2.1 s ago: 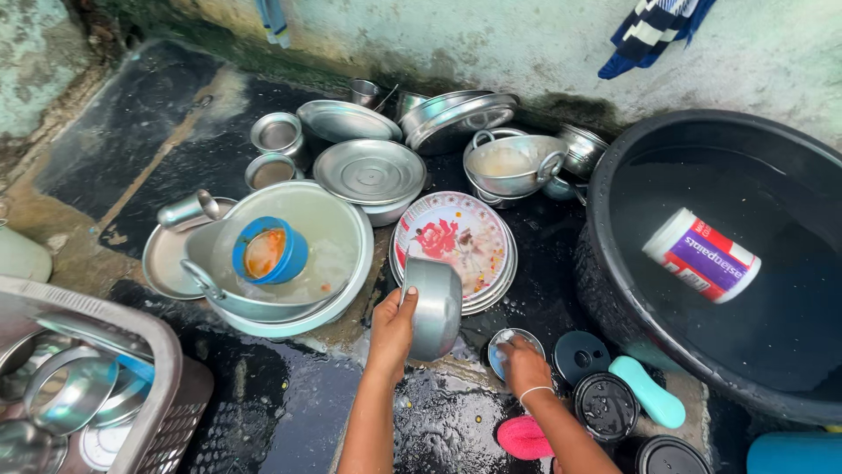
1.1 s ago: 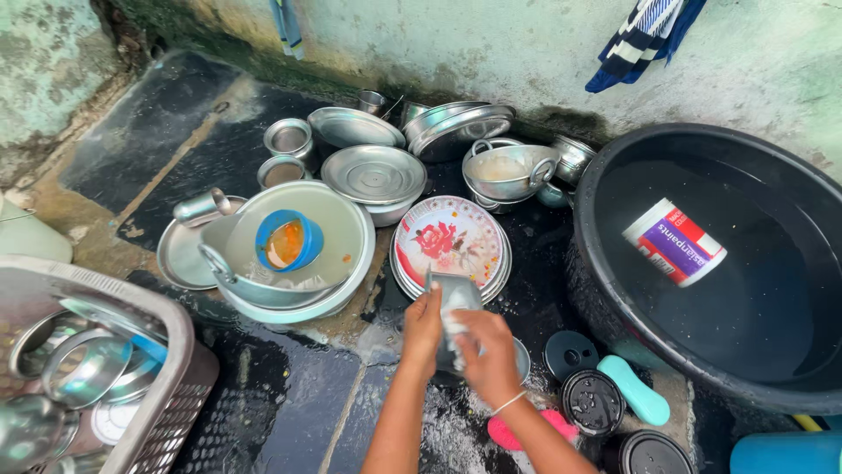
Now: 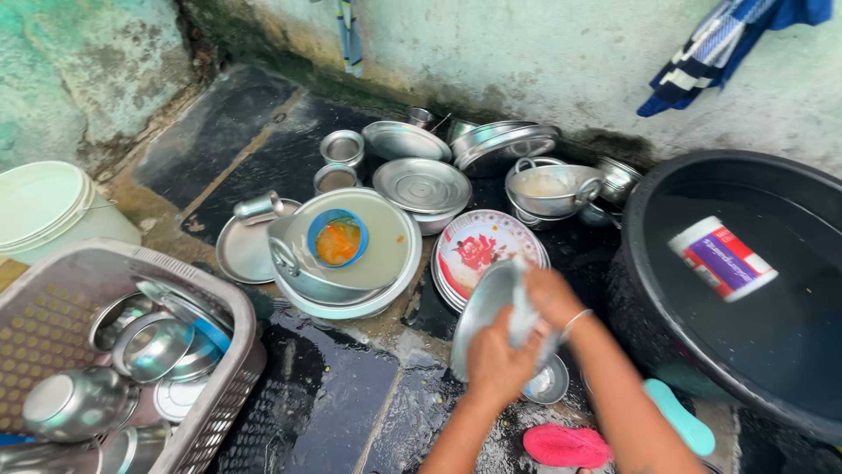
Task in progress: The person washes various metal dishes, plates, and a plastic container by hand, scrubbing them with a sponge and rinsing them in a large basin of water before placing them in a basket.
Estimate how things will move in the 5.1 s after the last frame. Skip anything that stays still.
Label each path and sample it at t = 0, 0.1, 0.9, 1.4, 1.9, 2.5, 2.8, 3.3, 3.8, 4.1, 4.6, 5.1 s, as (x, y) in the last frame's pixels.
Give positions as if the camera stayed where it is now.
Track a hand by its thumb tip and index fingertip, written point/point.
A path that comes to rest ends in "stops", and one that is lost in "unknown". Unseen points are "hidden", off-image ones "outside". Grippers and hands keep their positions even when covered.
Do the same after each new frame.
aluminium pot: (497, 313) (514, 306) (490, 316) (522, 336) (494, 315) (495, 319) (512, 344) (473, 349) (488, 339) (483, 344) (475, 373) (477, 365)
white scrubbing rag: (524, 305) (533, 241) (507, 300) (539, 279) (529, 335) (538, 318) (532, 311) (497, 386) (503, 347) hidden hidden hidden
left hand: (545, 327)/(515, 309) (563, 356)/(533, 320) (508, 294)/(520, 302) (494, 308)/(509, 314) (446, 308)/(468, 300) (460, 302)/(478, 299) (503, 323)/(512, 324) (483, 342)/(475, 329) (474, 364)/(486, 331) (467, 333)/(465, 305) (469, 341)/(480, 323) (470, 337)/(484, 319)
right hand: (511, 274)/(510, 255) (530, 255)/(518, 250) (510, 324)/(518, 292) (545, 290)/(524, 268) (510, 339)/(547, 309) (540, 322)/(529, 313) (526, 316)/(527, 298) (507, 370)/(494, 376) (521, 331)/(508, 337) (466, 347)/(452, 338) (481, 374)/(469, 347) (500, 394)/(474, 377)

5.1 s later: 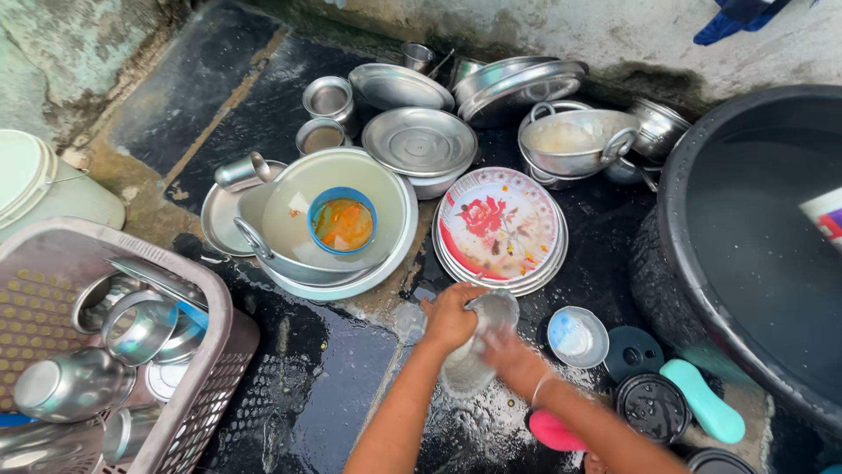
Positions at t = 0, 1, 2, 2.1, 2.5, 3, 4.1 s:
left hand: (470, 313)/(486, 292) (448, 317)/(449, 287) (461, 319)/(481, 295) (463, 318)/(483, 294) (480, 308)/(482, 296) (473, 300)/(477, 305) (459, 294)/(466, 292)
right hand: (504, 365)/(476, 347) (453, 381)/(457, 370) (497, 329)/(476, 307) (498, 353)/(473, 323) (472, 376)/(458, 360) (454, 326)/(451, 309) (435, 331)/(434, 328)

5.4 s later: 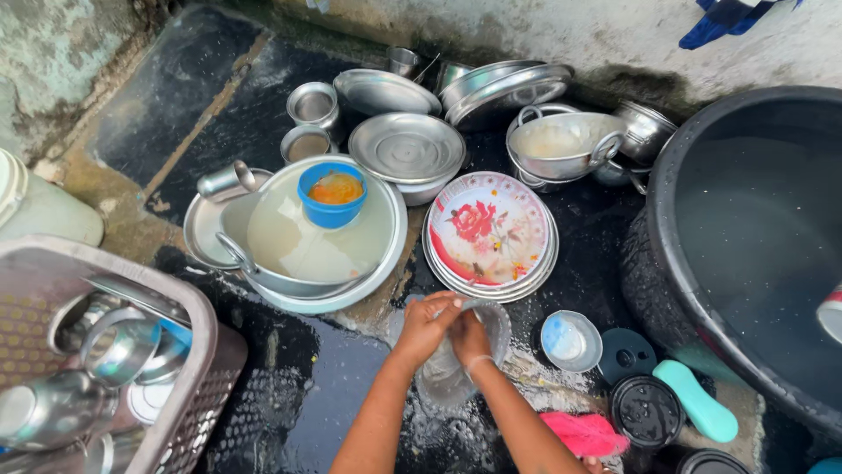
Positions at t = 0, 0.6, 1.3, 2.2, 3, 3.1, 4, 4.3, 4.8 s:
white scrubbing rag: hidden hidden hidden hidden hidden hidden (442, 376) (455, 395) hidden
left hand: (458, 309)/(463, 304) (455, 306)/(461, 301) (463, 306)/(465, 305) (462, 306)/(465, 308) (466, 299)/(466, 299) (465, 296)/(465, 294) (446, 314)/(439, 290) (449, 312)/(440, 288) (437, 326)/(451, 302)
right hand: (447, 331)/(448, 324) (432, 364)/(425, 350) (435, 338)/(435, 329) (457, 346)/(449, 333) (491, 331)/(467, 311) (469, 357)/(450, 334) (432, 378)/(434, 372) (449, 393)/(449, 379) (482, 335)/(454, 321)

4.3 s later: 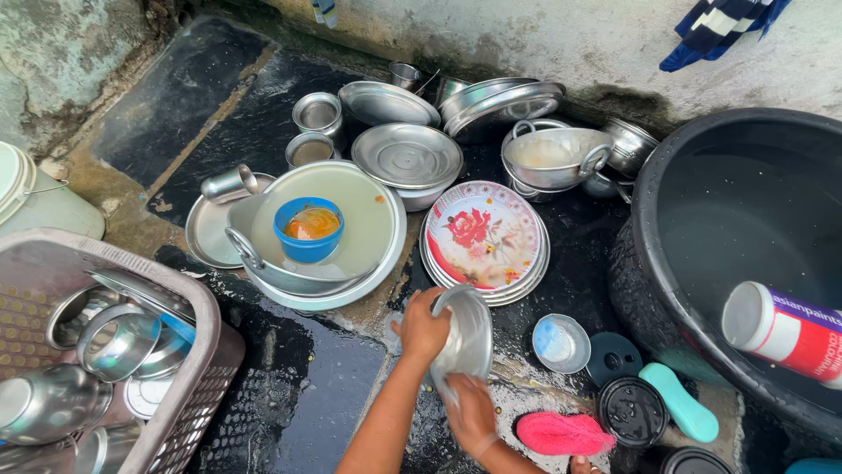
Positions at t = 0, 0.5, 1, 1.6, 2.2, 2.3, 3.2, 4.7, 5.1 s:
aluminium pot: (462, 342) (450, 356) (457, 339) (454, 344) (457, 348) (455, 344) (473, 342) stops
white scrubbing rag: (450, 392) hidden hidden hidden hidden (463, 382) (538, 351) stops
white, red and purple plastic paint container: (785, 332) (785, 332) (785, 332) (785, 332) (785, 332) (785, 332) (787, 301) (816, 218) (722, 256)
left hand: (446, 311)/(438, 288) (434, 324)/(448, 301) (432, 325)/(451, 301) (455, 313)/(454, 307) (448, 311)/(445, 303) (443, 309)/(436, 300) (447, 377)/(442, 327) (574, 248)/(578, 241) (516, 305)/(547, 222)
right hand: (444, 389)/(444, 376) (477, 337)/(450, 322) (431, 379)/(427, 354) (426, 338)/(426, 335) (423, 366)/(414, 371) (458, 362)/(455, 369) (782, 348)/(770, 308) (826, 207)/(822, 180) (697, 233)/(680, 204)

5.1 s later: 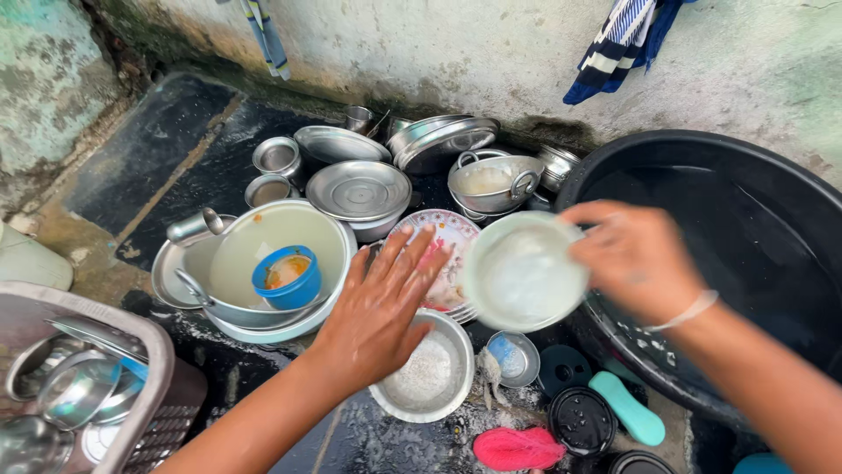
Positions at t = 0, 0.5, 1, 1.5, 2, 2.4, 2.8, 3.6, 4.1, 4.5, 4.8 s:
aluminium pot: (421, 366) (421, 366) (415, 367) (416, 334) (460, 274) (472, 294) (465, 283) (434, 289) (453, 267) (457, 284) (455, 221)
white, red and purple plastic paint container: (525, 273) (367, 393) (303, 408) (267, 396) stops
left hand: (426, 327)/(440, 252) (361, 447)/(355, 433) (301, 447)/(300, 447) (360, 322)/(360, 309) (426, 230)/(436, 245) (484, 250)/(475, 254) (481, 248)/(469, 260) (434, 226)/(458, 233) (455, 247)/(456, 252) (436, 223)/(460, 246) (435, 206)/(445, 204)
right hand: (575, 254)/(562, 230) (419, 345)/(413, 349) (399, 427)/(394, 398) (438, 298)/(440, 308) (597, 212)/(590, 210) (620, 235)/(598, 244) (688, 255)/(680, 257) (442, 268)/(443, 238) (451, 284)/(450, 224) (451, 275)/(462, 227) (512, 215)/(482, 227)

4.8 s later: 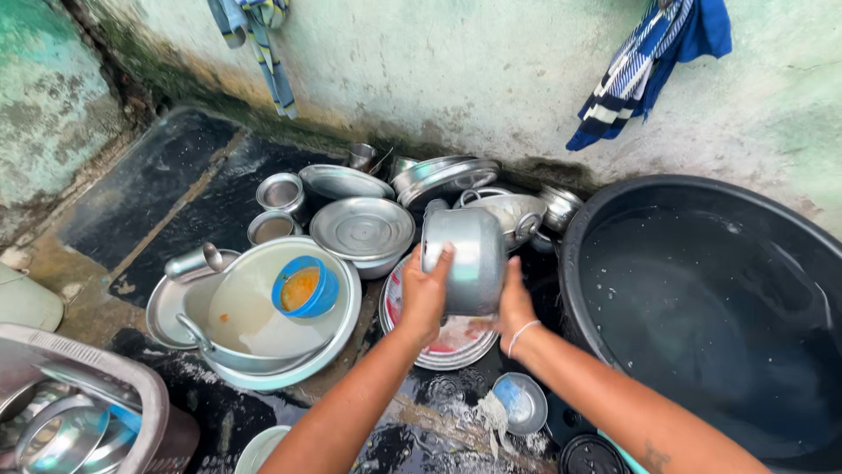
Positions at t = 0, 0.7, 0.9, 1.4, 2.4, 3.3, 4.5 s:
aluminium pot: (464, 261) (466, 339) (476, 330) (479, 331) (466, 304) (608, 246) (636, 328)
left hand: (446, 248)/(455, 244) (490, 326)/(495, 298) (495, 298)/(498, 291) (487, 323)/(494, 304) (446, 297)/(449, 284) (581, 282)/(606, 263) (623, 355)/(621, 319)
right hand: (520, 254)/(489, 264) (612, 255)/(590, 269) (573, 245)/(554, 254) (600, 261)/(585, 274) (489, 299)/(491, 285) (615, 312)/(611, 259) (626, 390)/(615, 378)

